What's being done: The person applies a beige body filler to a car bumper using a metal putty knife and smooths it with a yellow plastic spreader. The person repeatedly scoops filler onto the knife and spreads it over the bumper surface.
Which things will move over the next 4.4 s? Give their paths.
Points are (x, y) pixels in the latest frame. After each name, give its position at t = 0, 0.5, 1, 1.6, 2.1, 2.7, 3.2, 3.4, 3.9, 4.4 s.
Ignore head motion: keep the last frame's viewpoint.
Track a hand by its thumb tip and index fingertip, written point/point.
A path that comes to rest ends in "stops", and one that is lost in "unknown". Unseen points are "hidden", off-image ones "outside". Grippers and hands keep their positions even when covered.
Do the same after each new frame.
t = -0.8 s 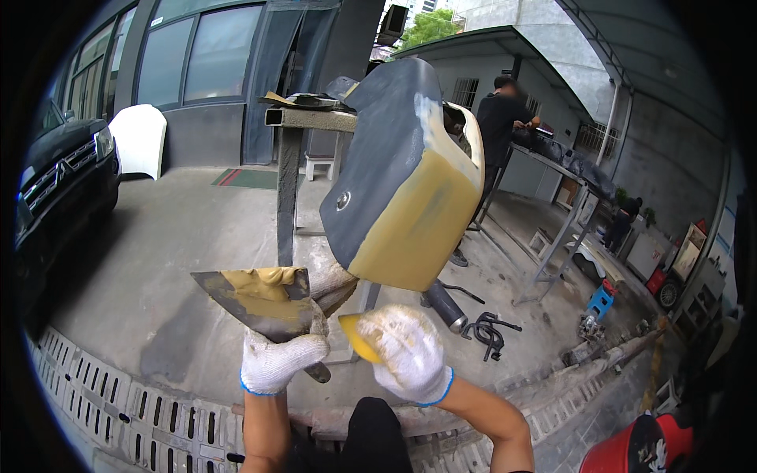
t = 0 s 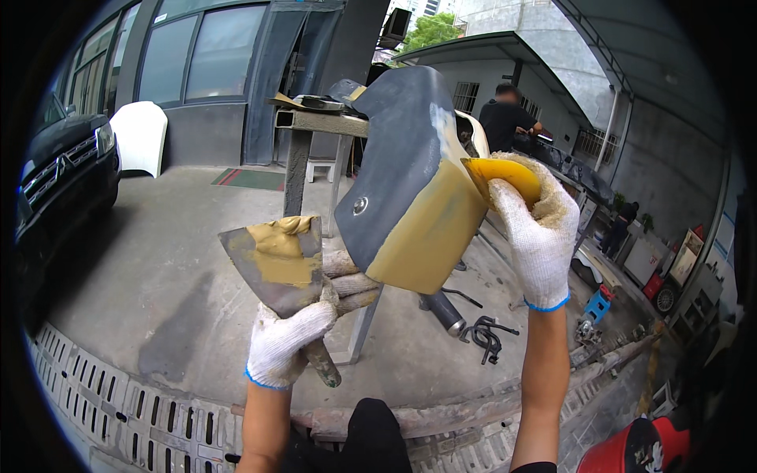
metal putty knife with beige filler: (284, 272) (284, 248) (293, 259) (268, 339) (254, 356) (274, 359) (280, 355) (282, 353) (269, 365) (367, 437)
yellow plastic spreader: (503, 180) (491, 181) (487, 203) (426, 280) (471, 292) (488, 161) (477, 174) (457, 204) (342, 316) (488, 431)
left hand: (328, 305)/(328, 266) (324, 279)/(333, 251) (337, 299)/(331, 266) (307, 369)/(303, 342) (293, 385)/(287, 357) (310, 386)/(306, 366) (312, 381)/(309, 360) (312, 380)/(312, 363) (302, 395)/(295, 374) (378, 466)/(389, 451)
right hand: (499, 182)/(496, 158) (486, 186)/(487, 162) (481, 209)/(488, 181) (427, 292)/(431, 266) (451, 295)/(467, 265) (486, 165)/(485, 141) (468, 181)/(474, 150) (450, 214)/(457, 186) (356, 335)/(346, 304) (485, 436)/(491, 413)

